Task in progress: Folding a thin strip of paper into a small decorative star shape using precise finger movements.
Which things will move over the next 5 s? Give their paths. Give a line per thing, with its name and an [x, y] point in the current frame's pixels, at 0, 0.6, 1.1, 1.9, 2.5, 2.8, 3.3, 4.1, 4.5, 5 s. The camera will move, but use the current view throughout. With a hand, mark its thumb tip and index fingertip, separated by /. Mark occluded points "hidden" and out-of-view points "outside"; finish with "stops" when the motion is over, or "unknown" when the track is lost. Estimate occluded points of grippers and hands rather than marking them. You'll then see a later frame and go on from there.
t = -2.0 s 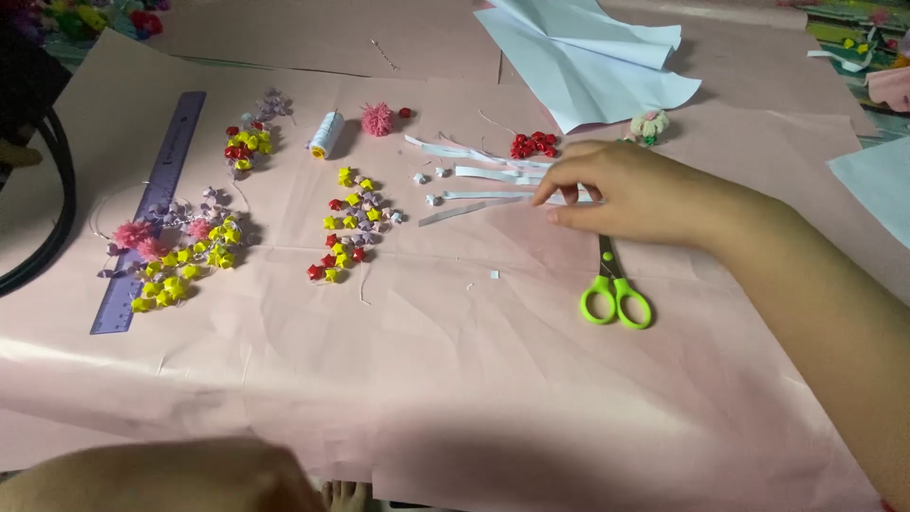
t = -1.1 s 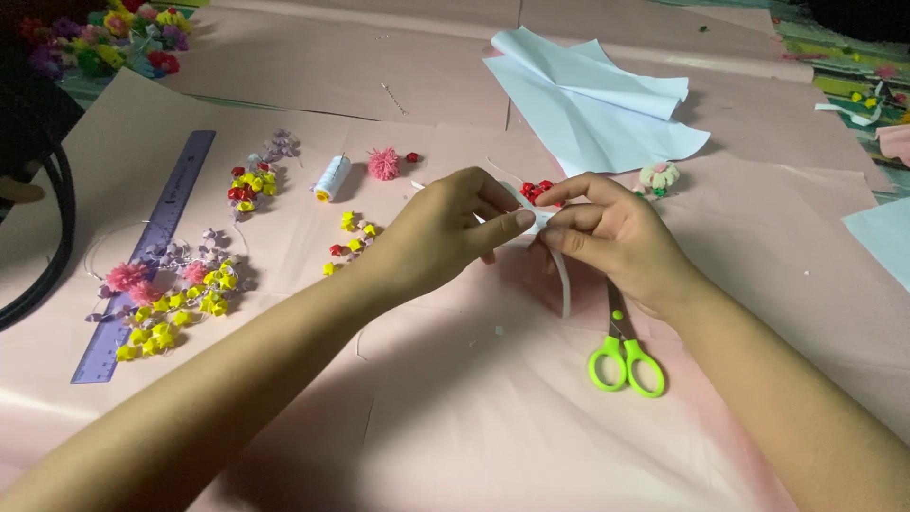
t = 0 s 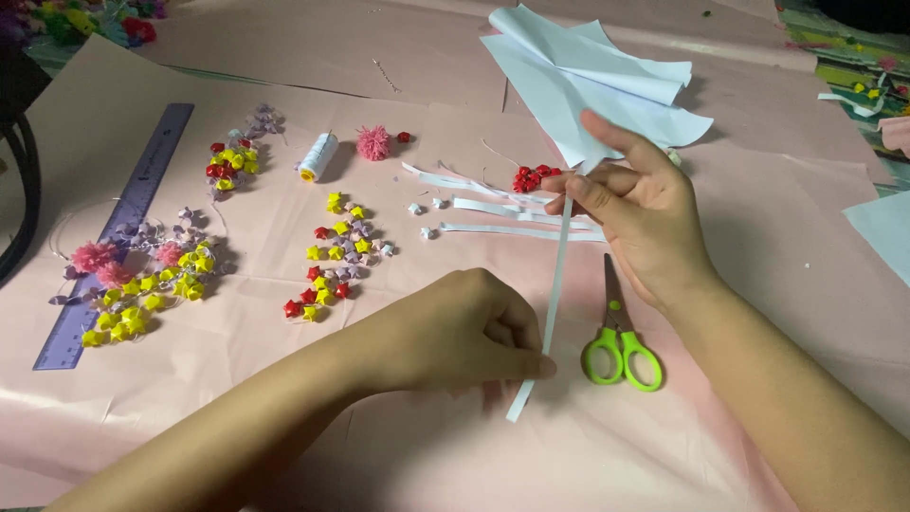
thin white paper strip: [552, 302] [516, 355] [519, 376] [436, 431] [430, 443] [436, 442] [421, 427] [469, 425] [449, 423] [444, 418]
left hand: [553, 368]/[514, 390] [523, 260]/[502, 253] [526, 269]/[511, 272] [463, 350]/[460, 358] [481, 390]/[472, 397] [480, 372]/[470, 381] [465, 330]/[458, 352] [474, 345]/[462, 353] [468, 338]/[457, 348] [461, 338]/[454, 338]
right hand: [573, 184]/[586, 121] [524, 246]/[534, 242] [522, 253]/[532, 247] [489, 316]/[494, 326] [505, 262]/[550, 301] [511, 250]/[545, 288] [484, 294]/[486, 298] [487, 316]/[490, 308] [495, 320]/[489, 318] [493, 325]/[484, 300]

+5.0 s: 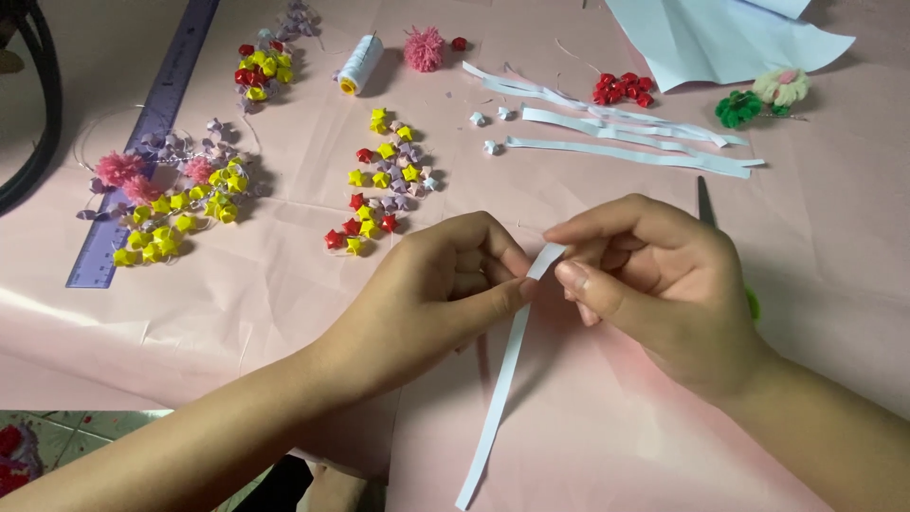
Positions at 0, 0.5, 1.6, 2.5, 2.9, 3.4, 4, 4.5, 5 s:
thin white paper strip: [505, 373] [501, 361] [485, 374] [516, 368] [549, 361] [586, 350] [615, 350] [597, 357] [569, 363]
left hand: [531, 285]/[521, 285] [527, 266]/[527, 279] [527, 277]/[525, 268] [524, 261]/[509, 269] [537, 246]/[518, 260] [544, 237]/[526, 255] [544, 255]/[551, 261] [547, 261]/[541, 261] [544, 252]/[536, 262]
right hand: [568, 272]/[559, 242] [572, 274]/[561, 265] [551, 279]/[545, 248] [541, 294]/[544, 276] [552, 268]/[553, 266] [567, 254]/[561, 248] [576, 256]/[571, 255] [571, 264]/[568, 263] [559, 266]/[559, 274]

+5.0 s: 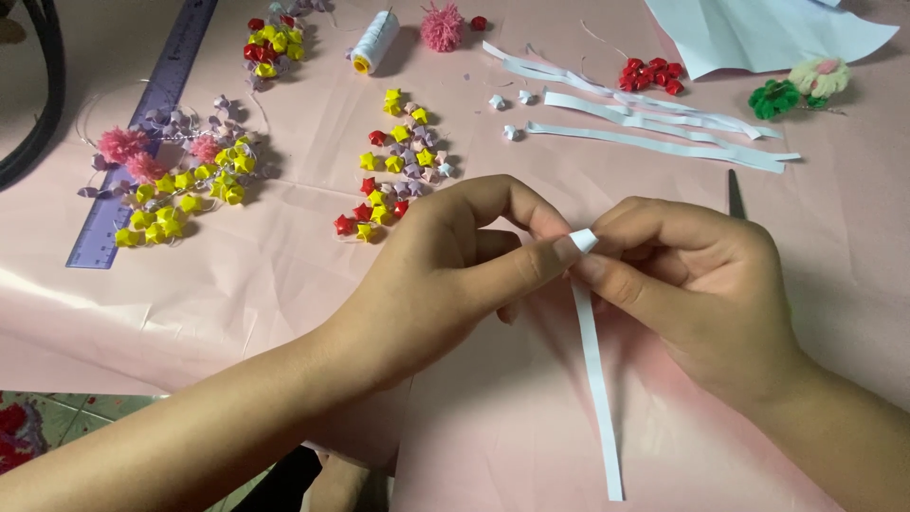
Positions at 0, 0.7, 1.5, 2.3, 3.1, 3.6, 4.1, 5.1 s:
thin white paper strip: [593, 364] [524, 366] [484, 347] [475, 327] [442, 352] [455, 341] [432, 363] [389, 388]
left hand: [572, 245]/[561, 255] [552, 255]/[527, 268] [548, 256]/[535, 260] [553, 247]/[547, 250] [552, 250]/[548, 250] [551, 250]/[547, 252] [551, 254]/[544, 256] [553, 256]/[542, 260]
right hand: [583, 261]/[583, 269] [579, 265]/[569, 240] [586, 263]/[572, 243] [583, 244]/[562, 230] [585, 240]/[569, 234] [585, 245]/[579, 224] [580, 243]/[572, 241] [579, 241]/[571, 247]

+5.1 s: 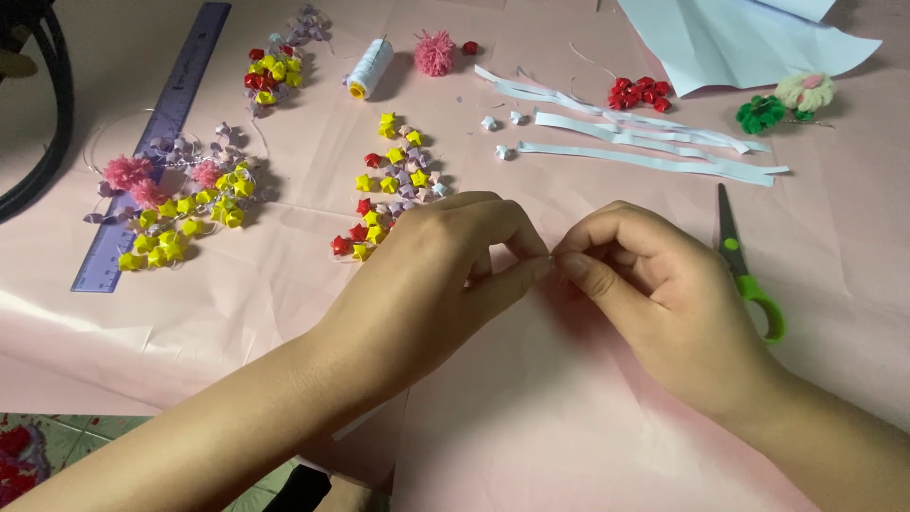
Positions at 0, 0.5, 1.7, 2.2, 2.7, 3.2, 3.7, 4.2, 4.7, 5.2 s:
thin white paper strip: [384, 405] [551, 262] [478, 355] [525, 383] [559, 377] [608, 379] [513, 352] [471, 342] [457, 361] [423, 389]
left hand: [543, 272]/[533, 276] [550, 270]/[530, 272] [556, 247]/[536, 276] [538, 264]/[527, 274] [556, 241]/[544, 270] [565, 239]/[559, 284] [548, 237]/[560, 256] [551, 236]/[555, 268] [561, 264]/[558, 286] [556, 283]/[539, 303]
right hand: [570, 256]/[563, 262] [570, 261]/[563, 261] [580, 253]/[575, 243] [582, 259]/[576, 268] [585, 255]/[576, 238] [596, 253]/[592, 244] [589, 247]/[582, 225] [583, 248]/[571, 232] [588, 246]/[586, 257] [585, 250]/[584, 265]

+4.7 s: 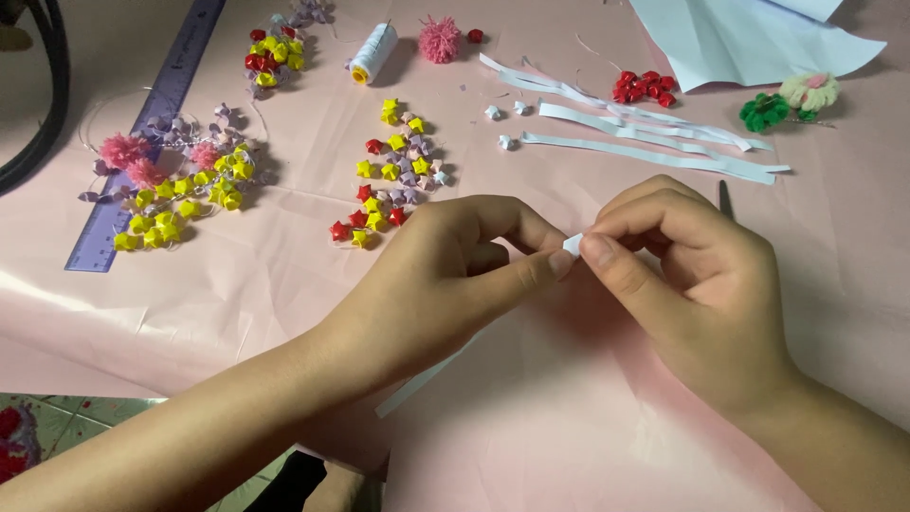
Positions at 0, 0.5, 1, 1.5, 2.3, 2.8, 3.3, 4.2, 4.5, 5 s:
thin white paper strip: [458, 351] [423, 379] [423, 380] [404, 383] [436, 376] [480, 361] [501, 366] [500, 360] [505, 367] [505, 358]
left hand: [566, 257]/[561, 279] [560, 276]/[542, 296] [561, 269]/[537, 294] [556, 269]/[530, 288] [565, 282]/[549, 301] [566, 273]/[547, 302] [572, 271]/[543, 303] [577, 268]/[557, 303] [582, 273]/[561, 307] [571, 253]/[569, 285]
right hand: [592, 240]/[590, 251] [589, 243]/[588, 259] [614, 226]/[582, 242] [597, 243]/[578, 255] [589, 253]/[596, 282] [589, 252]/[605, 289] [594, 252]/[598, 275] [600, 249]/[605, 265] [602, 247]/[610, 266] [594, 258]/[593, 243]

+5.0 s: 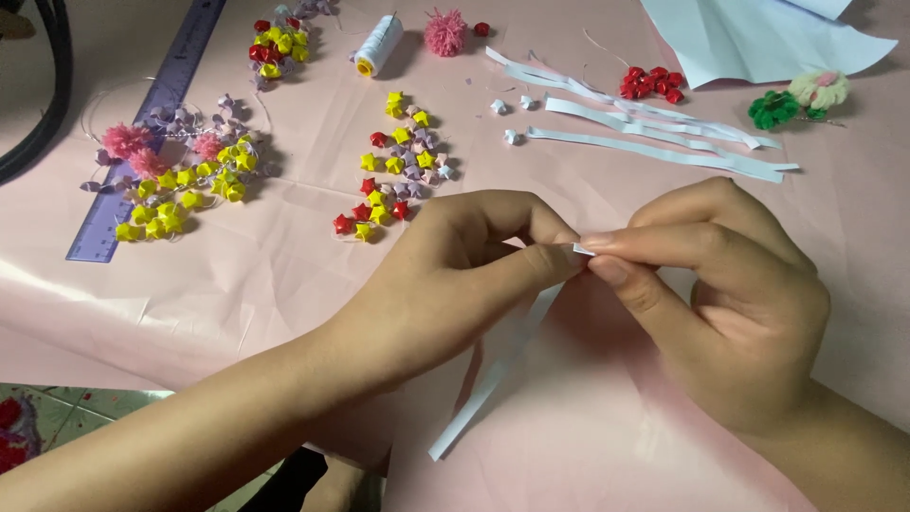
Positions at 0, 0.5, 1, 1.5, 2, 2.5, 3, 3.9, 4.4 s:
thin white paper strip: [510, 353] [522, 350] [522, 346] [512, 351] [544, 367] [527, 360] [534, 359] [573, 371] [542, 359]
left hand: [579, 247]/[576, 280] [575, 258]/[577, 279] [574, 252]/[577, 278] [557, 272]/[553, 277] [579, 276]/[554, 286] [579, 280]/[558, 285] [577, 282]/[558, 288] [579, 283]/[556, 290] [566, 258]/[544, 282]
right hand: [602, 253]/[602, 238] [595, 249]/[603, 235] [592, 249]/[603, 233] [601, 239]/[601, 249] [599, 242]/[600, 260] [606, 242]/[605, 268] [603, 240]/[604, 262] [604, 244]/[605, 258] [592, 247]/[594, 240]

